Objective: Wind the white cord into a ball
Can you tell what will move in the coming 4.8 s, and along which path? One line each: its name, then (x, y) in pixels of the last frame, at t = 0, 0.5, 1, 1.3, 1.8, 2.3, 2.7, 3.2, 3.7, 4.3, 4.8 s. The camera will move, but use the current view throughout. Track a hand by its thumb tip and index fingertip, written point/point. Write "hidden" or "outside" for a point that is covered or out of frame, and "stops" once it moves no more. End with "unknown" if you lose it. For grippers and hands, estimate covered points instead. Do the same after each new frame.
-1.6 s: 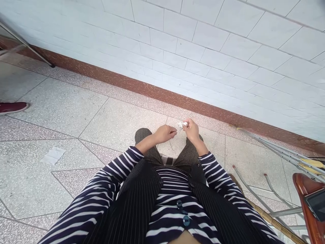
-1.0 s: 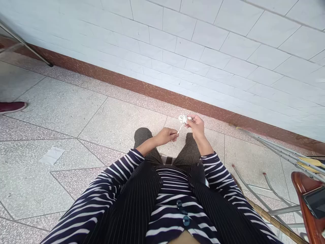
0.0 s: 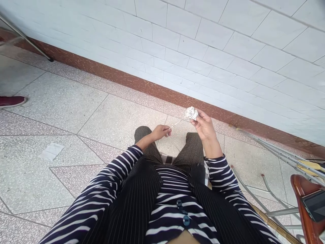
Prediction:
ball of white cord: (191, 114) (200, 109) (191, 114) (188, 116) (190, 115) (176, 132) (183, 120) (177, 134) (181, 126) (183, 124) (199, 114)
left hand: (172, 130)/(170, 135) (161, 70)/(162, 75) (180, 118)/(184, 113) (191, 121)/(191, 119) (179, 127)/(177, 133) (173, 122)/(170, 127) (178, 135)/(174, 141) (174, 127)/(174, 132) (176, 132)/(172, 138) (176, 130)/(174, 135) (159, 116)/(158, 120)
right hand: (194, 116)/(194, 110) (200, 111)/(200, 102) (193, 116)/(193, 109) (190, 117)/(190, 112) (192, 115)/(193, 111) (178, 131)/(177, 128) (184, 122)/(185, 118) (179, 136)/(177, 131) (182, 126)/(181, 123) (184, 126)/(185, 122) (198, 118)/(198, 114)

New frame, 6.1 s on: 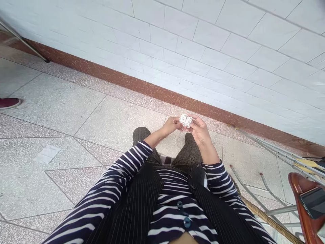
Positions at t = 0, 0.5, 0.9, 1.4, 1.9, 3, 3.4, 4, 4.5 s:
ball of white cord: (186, 121) (184, 120) (173, 135) (172, 137) (173, 140) (160, 142) (167, 136) (181, 127) (173, 135)
left hand: (186, 126)/(187, 124) (175, 134)/(172, 139) (170, 127)/(170, 131) (168, 139)/(171, 141) (177, 147)/(175, 147) (165, 149)/(163, 147) (171, 143)/(169, 142) (178, 139)/(175, 141) (173, 128)/(171, 132)
right hand: (188, 122)/(188, 116) (186, 121)/(186, 117) (175, 137)/(174, 132) (174, 140)/(175, 134) (175, 143)/(176, 137) (162, 145)/(163, 139) (169, 140)/(169, 133) (181, 131)/(181, 125) (175, 140)/(174, 133)

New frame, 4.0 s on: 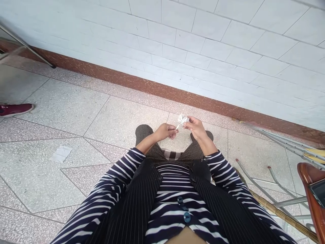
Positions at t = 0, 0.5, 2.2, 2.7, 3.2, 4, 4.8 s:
ball of white cord: (183, 121) (176, 129) (213, 104) (206, 102) (202, 131) (201, 102) (190, 121)
left hand: (180, 132)/(177, 134) (175, 122)/(174, 126) (153, 88)/(154, 93) (178, 99)/(179, 98) (171, 118)/(169, 121) (133, 57)/(127, 58) (187, 118)/(188, 120)
right hand: (182, 124)/(183, 118) (178, 134)/(176, 127) (212, 108)/(209, 101) (205, 106)/(200, 96) (206, 133)/(190, 128) (199, 108)/(192, 98) (192, 125)/(190, 121)

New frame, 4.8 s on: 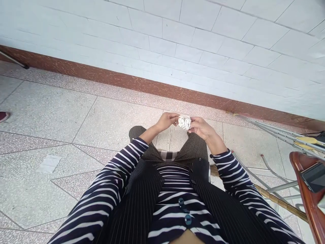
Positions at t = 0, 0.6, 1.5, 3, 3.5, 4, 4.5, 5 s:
ball of white cord: (184, 122) (181, 122) (176, 130) (184, 123) (179, 135) (185, 125) (177, 136) (179, 130)
left hand: (181, 119)/(182, 121) (173, 120)/(173, 125) (171, 128)/(174, 130) (175, 134)/(174, 140) (175, 128)/(174, 132) (177, 138)/(174, 144) (174, 129)/(174, 133) (175, 137)/(173, 142)
right hand: (187, 126)/(184, 122) (184, 125)/(182, 121) (178, 135)/(177, 126) (183, 126)/(184, 123) (179, 140)/(178, 134) (183, 126)/(186, 123) (178, 141)/(178, 134) (181, 135)/(179, 127)

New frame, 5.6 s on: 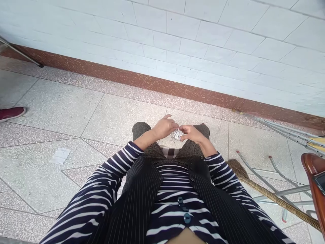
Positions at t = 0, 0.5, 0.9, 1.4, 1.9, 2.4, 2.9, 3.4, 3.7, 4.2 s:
ball of white cord: (177, 134) (186, 114) (193, 102) (180, 126) (188, 110) (200, 100) (217, 96) (189, 104) (204, 100) (211, 96)
left hand: (177, 127)/(176, 130) (174, 120)/(174, 124) (178, 123)/(177, 127) (177, 118)/(177, 122) (178, 121)/(179, 121) (179, 120)/(179, 125) (155, 114)/(155, 118) (190, 114)/(190, 112) (180, 119)/(179, 123) (175, 119)/(174, 124)
right hand: (179, 140)/(177, 132) (186, 118)/(187, 113) (189, 106)/(196, 101) (183, 132)/(180, 124) (189, 115)/(189, 106) (196, 105)/(199, 97) (214, 101)/(218, 91) (188, 107)/(190, 101) (204, 103)/(205, 96) (209, 99)/(210, 91)

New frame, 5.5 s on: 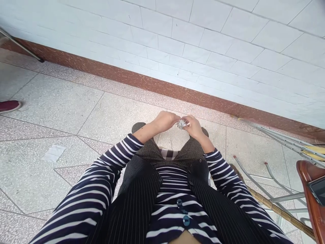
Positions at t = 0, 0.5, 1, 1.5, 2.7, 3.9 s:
ball of white cord: (182, 123) (188, 118) (186, 115) (179, 122) (190, 116) (180, 129)
left hand: (178, 119)/(176, 123) (178, 127)/(175, 132) (177, 123)/(172, 128) (177, 117)/(179, 120) (174, 136)/(170, 142) (175, 124)/(172, 129)
right hand: (182, 127)/(181, 120) (187, 121)/(190, 115) (187, 119)/(186, 114) (181, 126)/(181, 119) (186, 118)/(192, 113) (180, 133)/(181, 126)

